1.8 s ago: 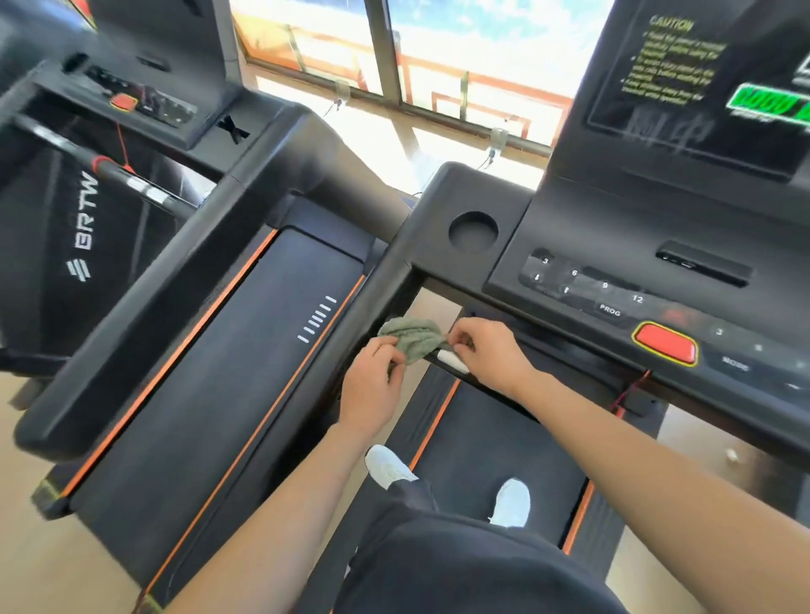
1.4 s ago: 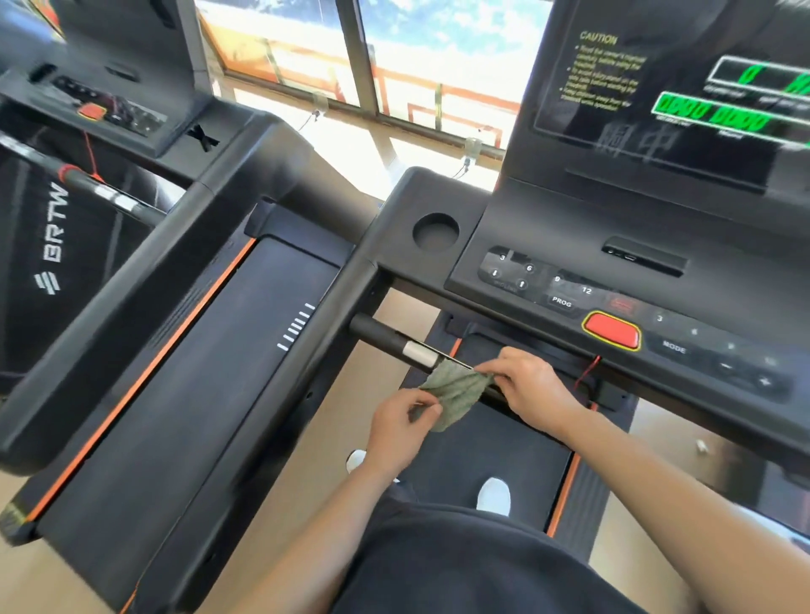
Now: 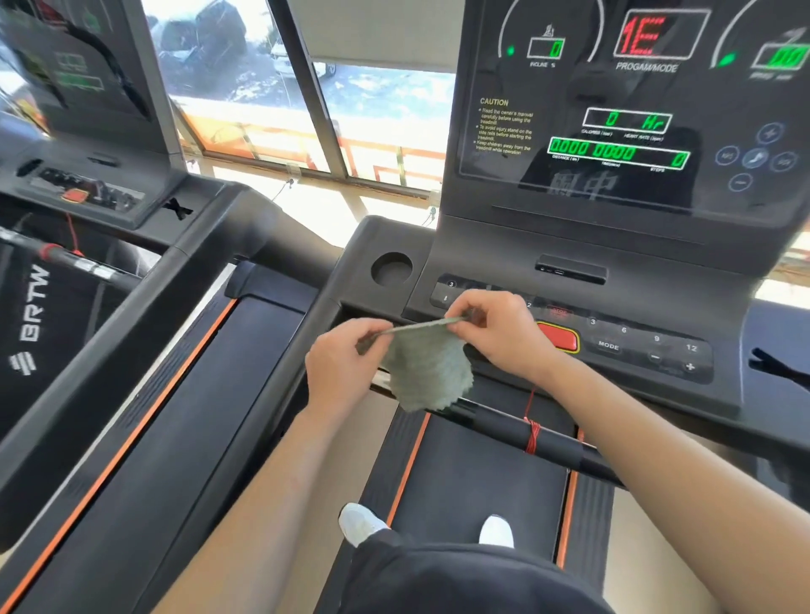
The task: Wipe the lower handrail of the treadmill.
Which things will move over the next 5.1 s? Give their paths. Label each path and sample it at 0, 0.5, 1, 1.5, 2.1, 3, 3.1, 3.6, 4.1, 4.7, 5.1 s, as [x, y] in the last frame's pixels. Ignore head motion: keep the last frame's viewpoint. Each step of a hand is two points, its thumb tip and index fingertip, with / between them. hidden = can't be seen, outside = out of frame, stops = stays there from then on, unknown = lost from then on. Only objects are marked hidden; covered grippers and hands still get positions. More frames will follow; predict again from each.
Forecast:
green cleaning cloth: [428, 365] [445, 409] [448, 407] [479, 421] [370, 378] [442, 405] [458, 414] [472, 415] [450, 408] [352, 370] [340, 370]
left hand: [386, 336]/[392, 328] [414, 427]/[419, 419] [443, 410]/[447, 379] [458, 430]/[472, 398] [352, 389]/[362, 360] [421, 408]/[421, 384] [441, 413]/[439, 391] [467, 437]/[469, 437] [448, 411]/[461, 406] [343, 376]/[348, 366] [335, 372]/[343, 363]
right hand: [454, 325]/[452, 328] [468, 451]/[477, 457] [456, 422]/[456, 385] [484, 435]/[486, 406] [381, 391]/[391, 378] [458, 424]/[458, 388] [479, 440]/[478, 405] [515, 451]/[513, 431] [471, 412]/[456, 390] [368, 378]/[358, 349] [346, 369]/[337, 345]

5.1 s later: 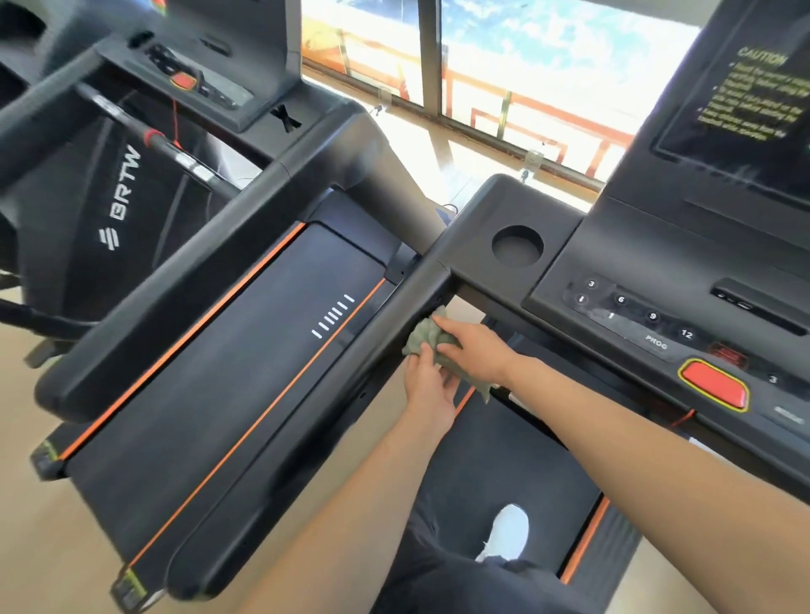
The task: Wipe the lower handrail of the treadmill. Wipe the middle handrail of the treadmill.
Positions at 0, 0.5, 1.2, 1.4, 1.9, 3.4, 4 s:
green cleaning cloth: [434, 344] [546, 428] [630, 485] [654, 466] [620, 471] [459, 385] [448, 378]
left hand: [430, 346]/[439, 337] [529, 415]/[543, 412] [616, 478]/[623, 485] [648, 458]/[647, 460] [618, 452]/[610, 451] [450, 371]/[472, 380] [448, 370]/[465, 375]
right hand: [441, 345]/[434, 314] [552, 430]/[541, 388] [647, 511]/[650, 500] [667, 498]/[676, 485] [632, 491]/[630, 464] [583, 467]/[592, 434] [633, 499]/[644, 473]

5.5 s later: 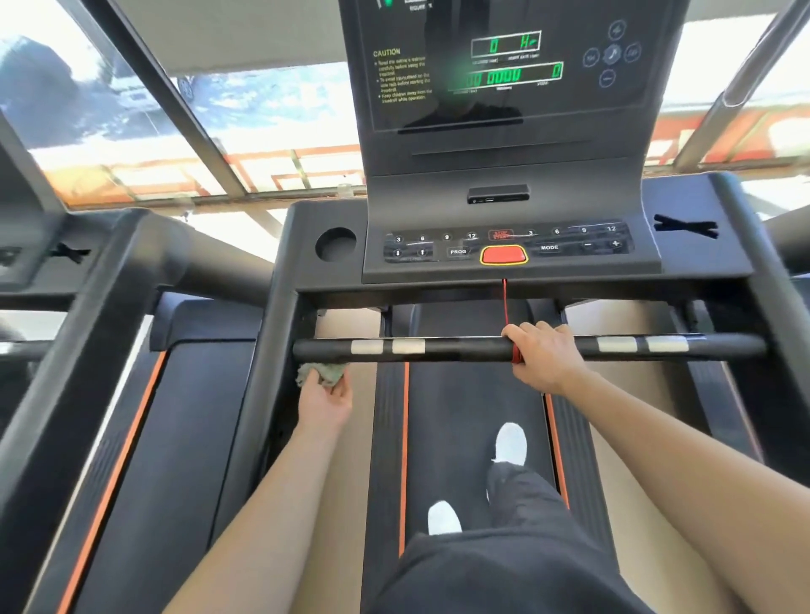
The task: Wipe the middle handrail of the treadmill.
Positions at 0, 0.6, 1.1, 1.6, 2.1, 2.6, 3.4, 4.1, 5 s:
green cleaning cloth: [320, 373] [475, 371] [495, 312] [467, 421] [381, 456] [315, 408] [287, 568] [298, 495] [450, 373]
left hand: [320, 368]/[330, 366] [482, 365]/[490, 367] [490, 340]/[488, 335] [458, 426]/[463, 421] [364, 447]/[370, 440] [256, 479]/[229, 447] [252, 476]/[230, 446] [253, 474]/[229, 445] [305, 447]/[284, 414]
right hand: [518, 362]/[510, 339] [512, 362]/[507, 333] [511, 365]/[512, 340] [512, 375]/[507, 334] [391, 450]/[384, 443] [315, 393]/[311, 397] [293, 512]/[270, 550] [314, 456]/[288, 477] [448, 382]/[448, 363]

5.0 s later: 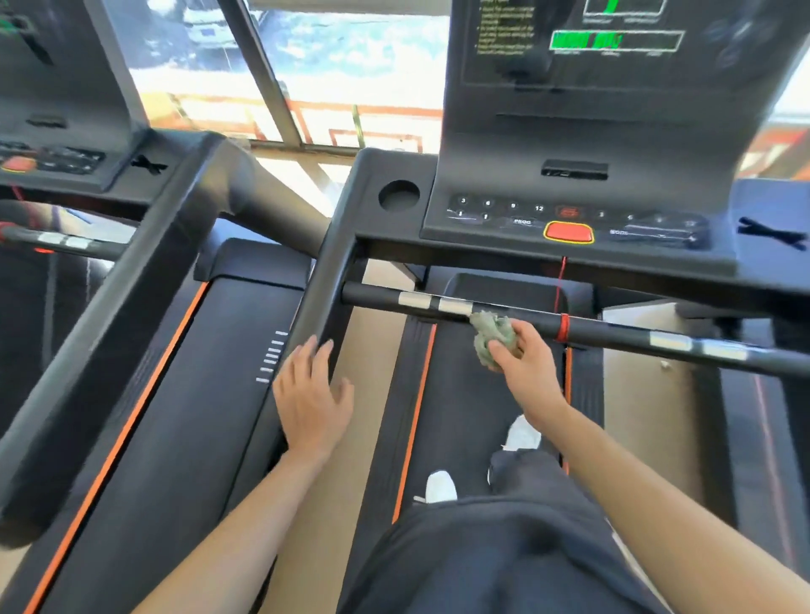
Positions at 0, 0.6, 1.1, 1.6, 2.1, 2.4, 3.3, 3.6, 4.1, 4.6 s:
green cleaning cloth: [494, 337] [594, 312] [715, 327] [603, 318] [761, 342] [807, 353] [589, 316] [664, 382] [591, 351] [613, 358]
left hand: [343, 380]/[328, 347] [577, 343]/[565, 314] [566, 341]/[555, 317] [567, 342]/[559, 317] [567, 340]/[556, 318] [565, 341]/[555, 319] [567, 339]/[559, 319] [565, 339]/[556, 322] [563, 349]/[566, 314] [539, 333]/[548, 305]
right hand: [491, 345]/[493, 327] [595, 337]/[591, 304] [714, 354]/[710, 334] [592, 364]/[593, 328] [754, 384]/[751, 348] [777, 398]/[801, 364] [594, 352]/[578, 332] [664, 394]/[658, 378] [606, 345]/[587, 339] [635, 349]/[610, 351]

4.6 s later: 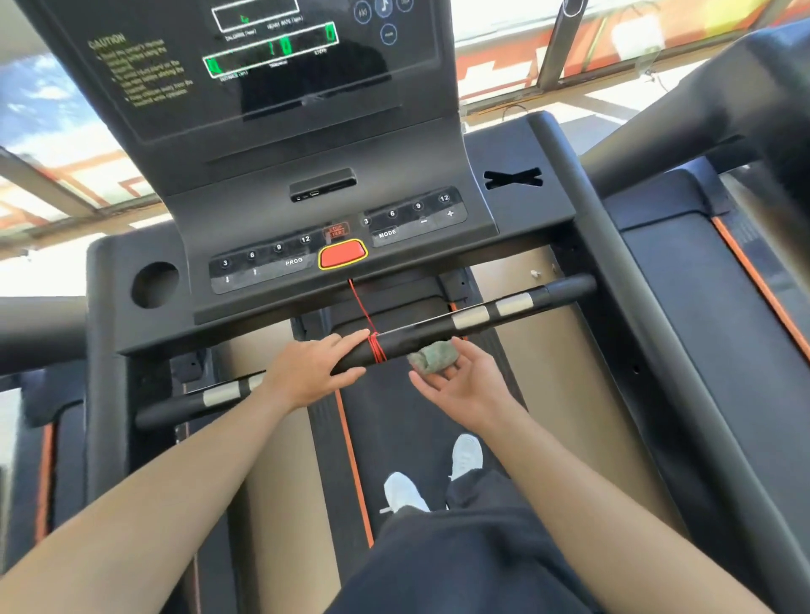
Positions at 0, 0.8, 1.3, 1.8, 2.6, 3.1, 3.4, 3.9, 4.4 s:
green cleaning cloth: [434, 357] [430, 361] [438, 354] [415, 362] [525, 330] [492, 341] [574, 317] [530, 290] [382, 321]
left hand: [360, 367]/[364, 328] [358, 366]/[358, 340] [359, 369]/[355, 344] stops
right hand: [445, 343]/[432, 348] [440, 346]/[427, 348] [451, 340]/[434, 341] [428, 342]/[410, 344] [537, 316]/[525, 315] [512, 328]/[489, 326] [583, 315]/[576, 303] [541, 285]/[520, 281] [397, 335]/[375, 333]

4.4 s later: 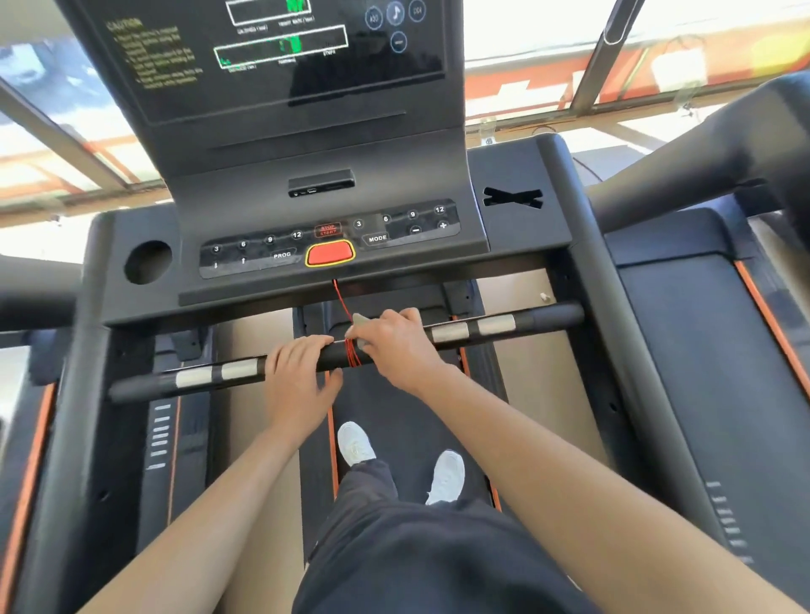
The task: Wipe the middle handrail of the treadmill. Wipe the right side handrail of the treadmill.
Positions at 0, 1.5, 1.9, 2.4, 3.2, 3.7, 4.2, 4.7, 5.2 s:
green cleaning cloth: [359, 325] [575, 288] [554, 254] [569, 201] [564, 196] [557, 192] [534, 168] [532, 198] [557, 218]
left hand: [336, 374]/[329, 347] [560, 278]/[559, 275] [579, 231]/[572, 230] [576, 148]/[580, 149] [524, 214]/[525, 221] [578, 196]/[590, 166] [539, 174]/[534, 137] [533, 225]/[515, 190] [556, 228]/[556, 194]
right hand: [372, 341]/[352, 336] [589, 289]/[579, 268] [576, 248]/[578, 245] [628, 198]/[622, 192] [587, 241]/[589, 250] [569, 210]/[598, 186] [543, 178]/[558, 147] [528, 243]/[548, 209] [563, 246]/[599, 216]

